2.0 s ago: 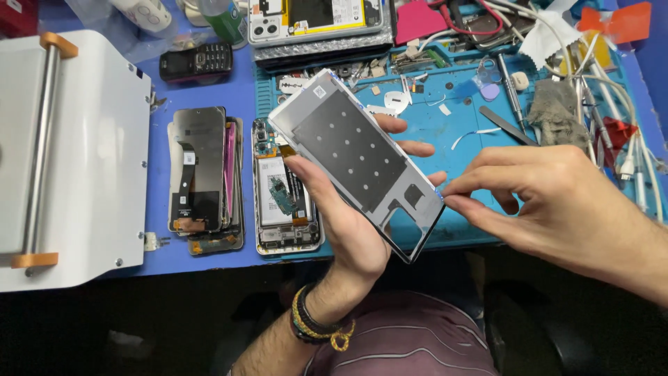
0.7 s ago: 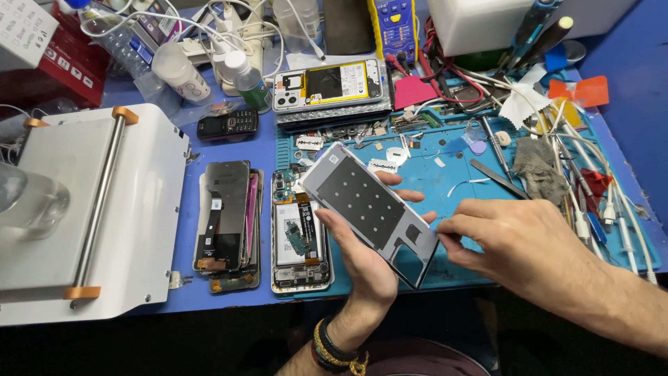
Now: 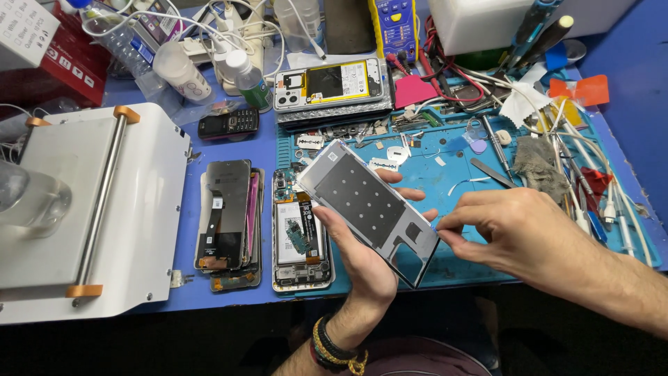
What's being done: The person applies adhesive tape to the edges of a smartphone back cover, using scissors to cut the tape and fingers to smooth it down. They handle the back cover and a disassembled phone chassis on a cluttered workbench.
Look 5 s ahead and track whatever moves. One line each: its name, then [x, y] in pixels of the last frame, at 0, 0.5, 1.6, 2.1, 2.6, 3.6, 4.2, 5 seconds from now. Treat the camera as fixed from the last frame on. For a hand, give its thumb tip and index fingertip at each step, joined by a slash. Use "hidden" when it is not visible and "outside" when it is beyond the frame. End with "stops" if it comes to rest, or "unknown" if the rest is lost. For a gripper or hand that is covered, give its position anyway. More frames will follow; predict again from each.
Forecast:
smartphone back cover: [369, 211] [362, 213] [361, 213] [368, 217] [402, 275] [417, 287] stops
long white tape liner strip: hidden hidden hidden [432, 222] [465, 159] hidden hidden hidden
left hand: [317, 212]/[368, 160] [301, 205]/[366, 166] [304, 208]/[370, 167] [309, 199]/[373, 168] [353, 231]/[423, 213] [375, 234]/[450, 233] [382, 233]/[457, 238] [377, 229]/[460, 238]
right hand: [453, 248]/[442, 236] [456, 248]/[442, 238] [455, 254]/[446, 240] [459, 225]/[456, 215] [529, 113]/[530, 107] [473, 206]/[460, 203] [487, 218]/[465, 205] [486, 207]/[468, 199]

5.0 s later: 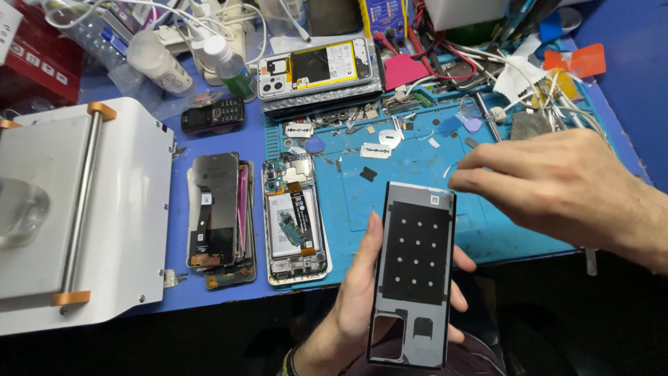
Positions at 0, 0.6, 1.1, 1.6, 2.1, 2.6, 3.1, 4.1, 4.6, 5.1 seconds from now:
left hand: [370, 214]/[457, 220] [367, 213]/[452, 214] [366, 211]/[453, 213] [370, 208]/[464, 234] [377, 212]/[471, 238] [365, 213]/[452, 214] [369, 217]/[455, 216] [369, 215]/[460, 223] [364, 213]/[450, 212] [388, 222]/[458, 226]
right hand: [485, 186]/[465, 179] [480, 185]/[458, 181] [485, 184]/[465, 177] [474, 191]/[462, 189] [482, 199]/[470, 196] [497, 182]/[476, 171] [475, 191]/[466, 189] [472, 198]/[464, 198] [473, 195]/[463, 191] [486, 198]/[483, 196]

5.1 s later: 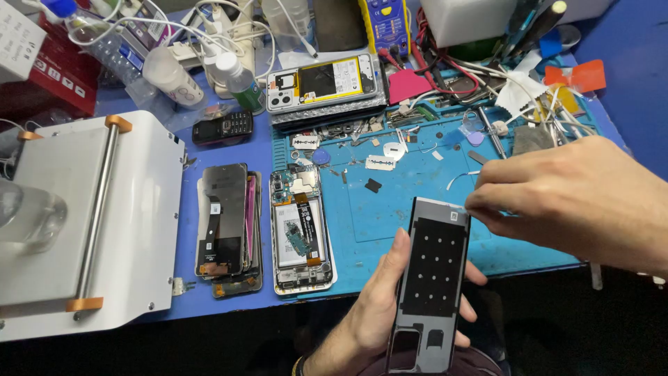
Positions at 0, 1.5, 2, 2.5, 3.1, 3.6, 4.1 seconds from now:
smartphone back cover: [429, 285] [419, 288] [419, 286] [417, 285] [429, 289] [426, 279] [474, 317]
left hand: [395, 231]/[463, 236] [379, 219]/[467, 231] [379, 217]/[466, 229] [378, 216]/[462, 224] [394, 225]/[476, 242] [390, 228]/[467, 233] [487, 357]/[442, 285]
right hand: [490, 209]/[486, 207] [482, 213]/[481, 202] [492, 186]/[480, 177] [494, 207]/[479, 194] [520, 106]/[527, 106] [533, 129]/[530, 117] [539, 361]/[517, 318]

